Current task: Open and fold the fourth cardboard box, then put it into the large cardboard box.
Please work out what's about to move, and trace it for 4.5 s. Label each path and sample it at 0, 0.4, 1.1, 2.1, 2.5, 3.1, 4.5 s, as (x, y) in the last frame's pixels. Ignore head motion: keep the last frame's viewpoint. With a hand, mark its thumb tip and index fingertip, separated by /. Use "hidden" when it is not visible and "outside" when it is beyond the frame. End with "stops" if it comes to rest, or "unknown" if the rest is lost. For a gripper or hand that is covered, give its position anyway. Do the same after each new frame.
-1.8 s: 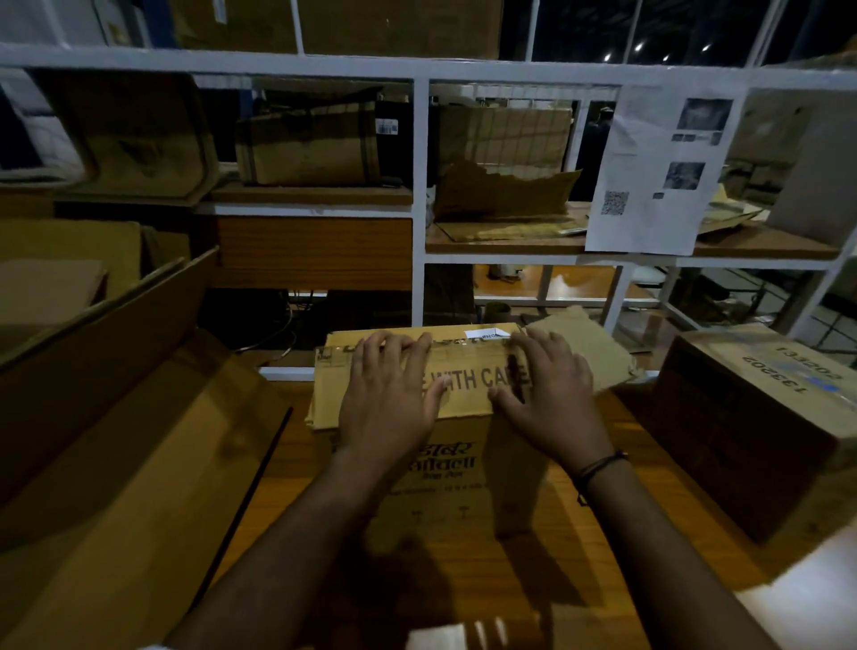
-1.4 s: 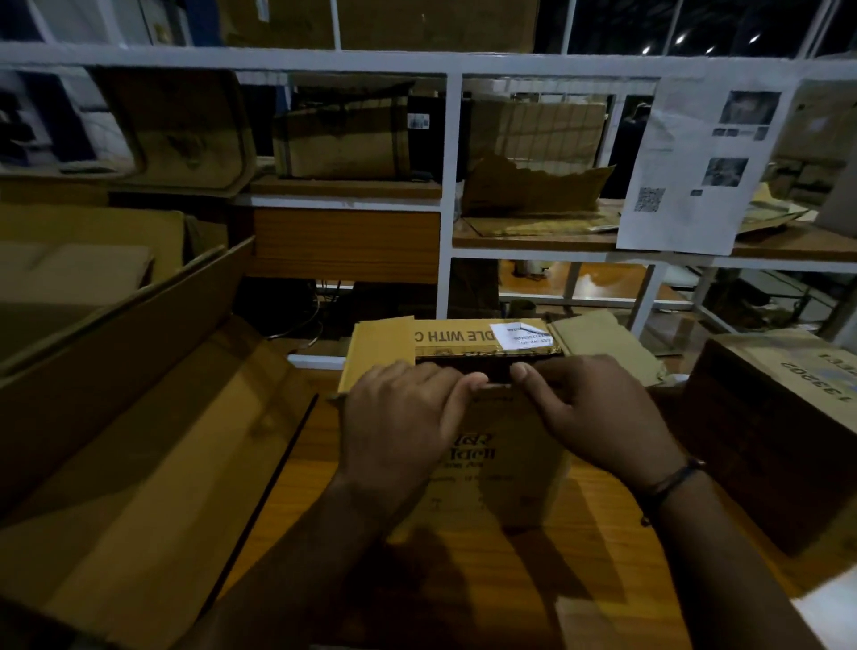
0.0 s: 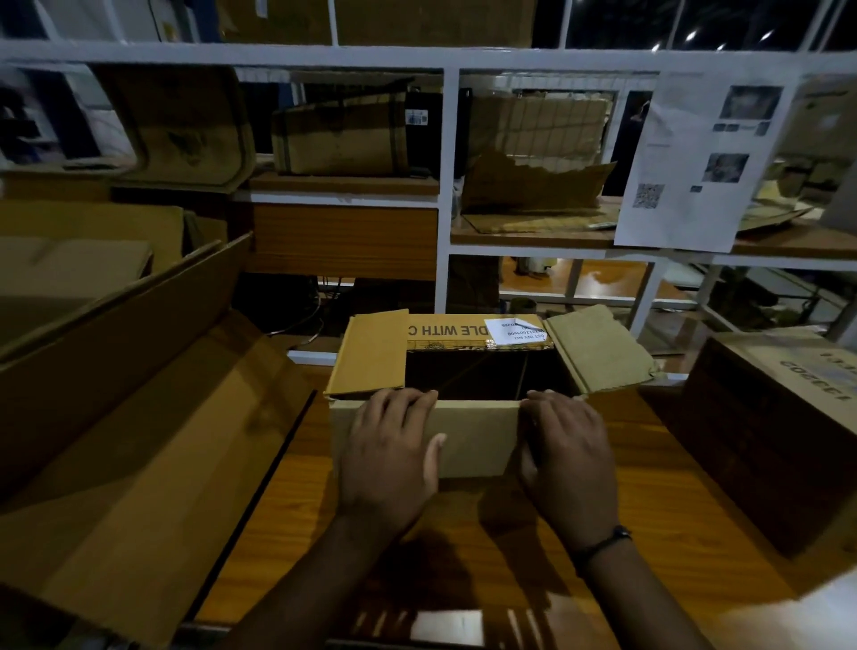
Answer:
yellow-brown Dabur Amla cardboard box: (466, 415) (452, 409) (452, 409) (449, 407) (456, 430) (445, 422) (453, 425)
left hand: (442, 438)/(427, 391) (430, 402)/(422, 353) (336, 370)/(335, 356) (424, 397)/(424, 378) (421, 388)/(421, 358) (419, 340)/(428, 328) (416, 343)/(424, 336)
right hand: (517, 450)/(524, 410) (459, 457)/(462, 406) (455, 457)/(460, 403) (444, 437)/(450, 410) (456, 464)/(447, 425) (456, 345)/(452, 333) (477, 404)/(474, 410)

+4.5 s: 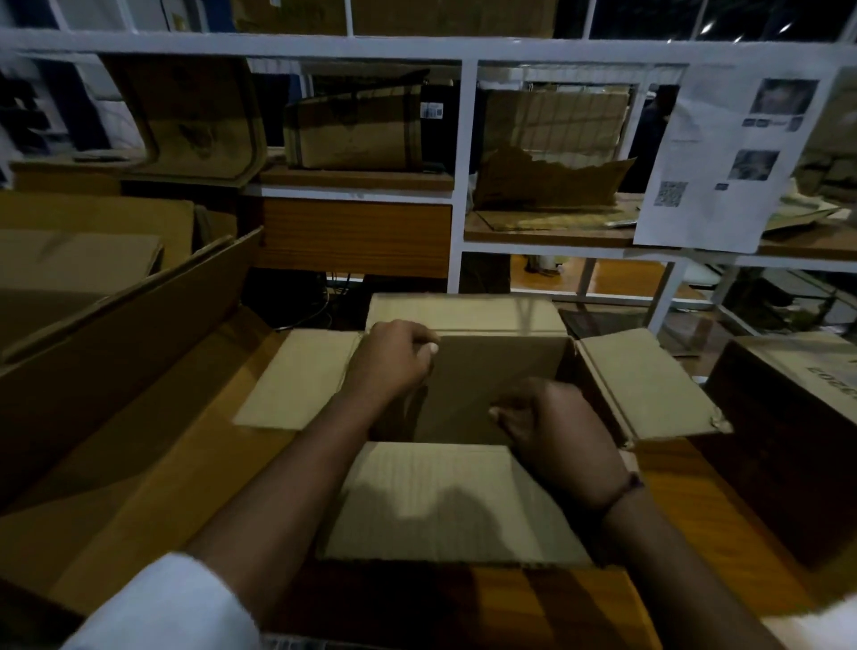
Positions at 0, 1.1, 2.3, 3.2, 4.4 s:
yellow-brown Dabur Amla cardboard box: (469, 429) (465, 390) (456, 392) (465, 398) (482, 251)
left hand: (431, 343)/(438, 336) (405, 384)/(408, 377) (368, 371)/(376, 357) (404, 443)/(383, 371) (391, 277)/(373, 123)
right hand: (494, 408)/(491, 415) (473, 477)/(494, 392) (509, 397)/(519, 374) (515, 449)/(544, 382) (534, 280)/(572, 172)

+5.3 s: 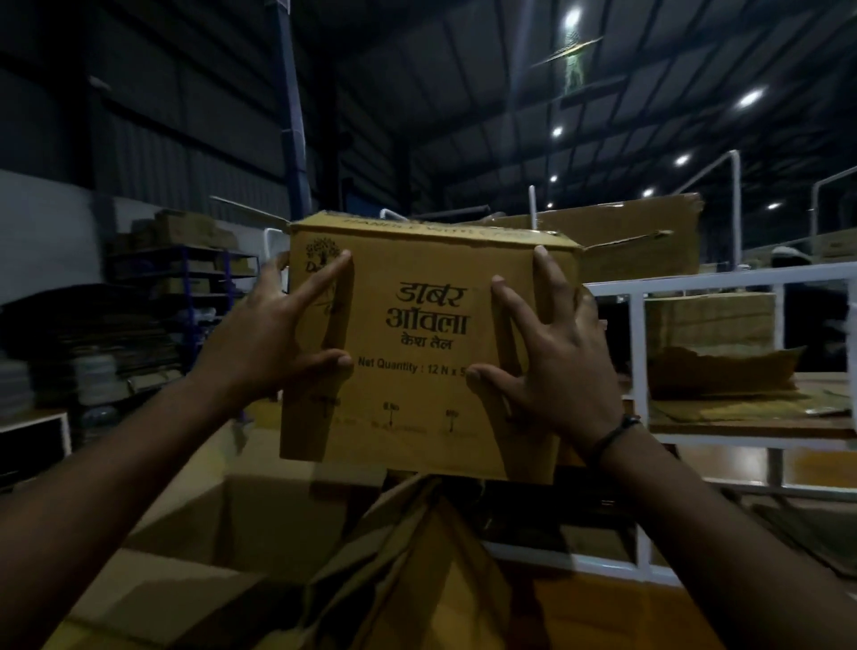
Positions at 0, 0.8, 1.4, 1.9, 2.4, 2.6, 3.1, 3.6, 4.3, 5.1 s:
yellow-brown Dabur Amla cardboard box: (426, 348) (245, 431) (198, 464) (177, 495) (203, 507) (193, 513) (148, 532) (162, 533) (166, 530) (275, 519)
left hand: (345, 359)/(340, 248) (178, 443)/(173, 349) (160, 469)/(154, 382) (166, 510)/(124, 430) (156, 521)/(153, 505) (143, 499)/(152, 507) (95, 510)/(162, 522) (157, 557)/(196, 526) (123, 547)/(164, 522) (283, 493)/(293, 461)
right hand: (475, 371)/(501, 282) (293, 429)/(300, 356) (256, 494)/(254, 404) (239, 565)/(259, 459) (238, 546)/(297, 481) (232, 527)/(299, 481) (178, 571)/(204, 572) (125, 585)/(154, 539) (204, 582)/(253, 536) (270, 512)/(294, 471)

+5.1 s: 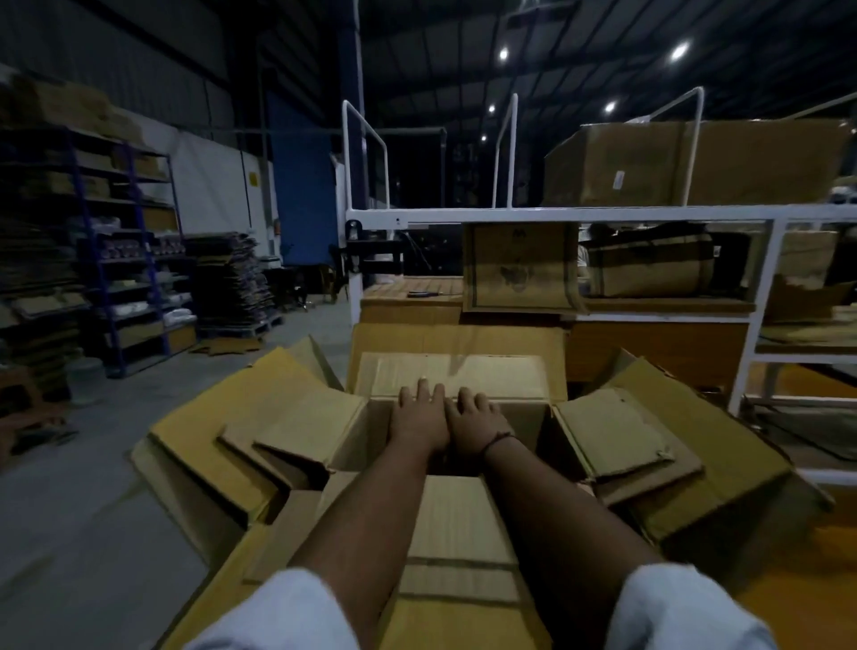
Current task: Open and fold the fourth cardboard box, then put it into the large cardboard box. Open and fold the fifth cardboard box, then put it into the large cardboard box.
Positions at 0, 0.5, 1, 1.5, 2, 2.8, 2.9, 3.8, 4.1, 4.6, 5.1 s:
yellow-brown Dabur Amla cardboard box: (453, 449) (449, 452) (456, 449) (464, 448) (462, 437) (455, 443) (454, 443) (417, 428) (417, 428) hidden hidden
left hand: (443, 421)/(435, 387) (431, 438)/(435, 383) (436, 445)/(433, 387) (435, 440)/(433, 387) (423, 426)/(395, 418) (408, 446)/(370, 425) (407, 448)/(369, 425) (711, 383)/(689, 384) outside outside outside
right hand: (441, 442)/(446, 398) (471, 440)/(485, 379) (497, 449)/(535, 400) (487, 457)/(531, 453) (444, 465)/(452, 468) (429, 473)/(447, 486) (429, 477)/(447, 485) (739, 391)/(735, 363) outside outside outside

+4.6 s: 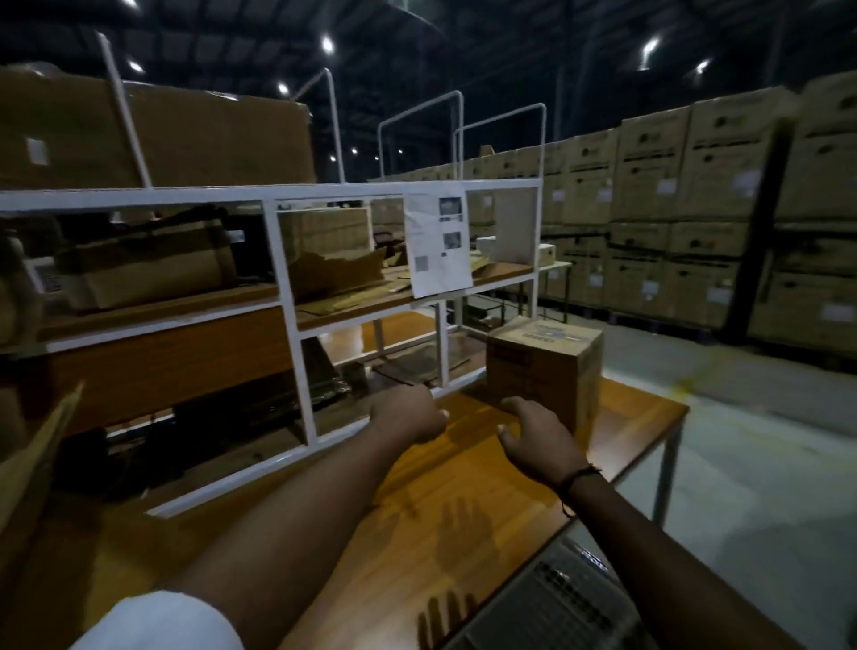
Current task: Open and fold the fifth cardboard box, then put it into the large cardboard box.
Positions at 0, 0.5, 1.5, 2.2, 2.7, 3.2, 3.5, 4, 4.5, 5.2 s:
small brown Aveeno cardboard box: (544, 371) (544, 371) (530, 368) (430, 416) (408, 437) (380, 439) (381, 467) (390, 472) (409, 500) (409, 485)
left hand: (448, 412)/(424, 417) (482, 386)/(468, 375) (502, 356)/(489, 336) (420, 426)/(389, 399) (413, 507)/(374, 476) (354, 463)/(338, 440) (353, 477)/(334, 464) (352, 497)/(307, 463) (378, 455)/(347, 448) (401, 442)/(379, 435)
right hand: (498, 425)/(505, 398) (536, 397)/(545, 370) (548, 371)/(565, 345) (470, 415)/(472, 376) (470, 473)/(475, 417) (432, 440)/(431, 419) (434, 433)/(426, 425) (438, 456)/(446, 407) (423, 431)/(422, 419) (445, 391)/(433, 384)

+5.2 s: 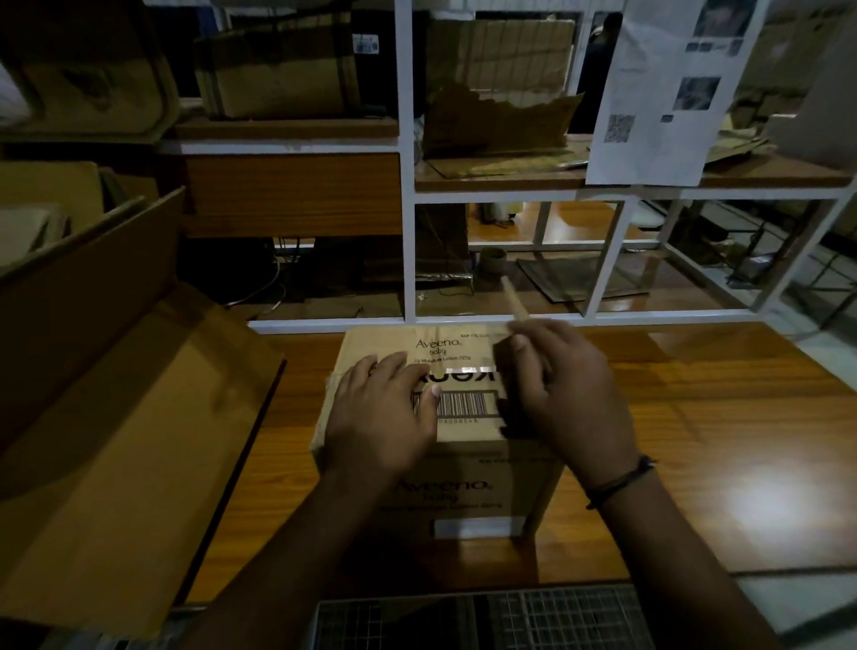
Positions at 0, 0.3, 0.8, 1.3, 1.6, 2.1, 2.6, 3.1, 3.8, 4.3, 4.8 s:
small brown Aveeno cardboard box: (442, 429) (452, 426) (446, 425) (439, 384) (445, 384) (436, 377) (437, 378) (441, 377) (444, 375) (449, 373) (458, 386)
left hand: (435, 382)/(423, 358) (432, 384)/(421, 361) (430, 390)/(417, 369) (430, 335)/(416, 317) (424, 336)/(415, 346) (417, 424)/(409, 379) (399, 413)/(391, 373) (451, 426)/(461, 369) (348, 350)/(336, 353) (353, 351)/(354, 335) (410, 329)/(415, 295)
right hand: (518, 346)/(512, 326) (590, 369)/(613, 368) (522, 387)/(524, 380) (498, 338)/(522, 317) (524, 323)/(516, 357) (437, 460)/(434, 387) (451, 425)/(453, 374) (463, 420)/(470, 375) (475, 413)/(481, 373) (429, 420)/(424, 373) (454, 428)/(446, 391)

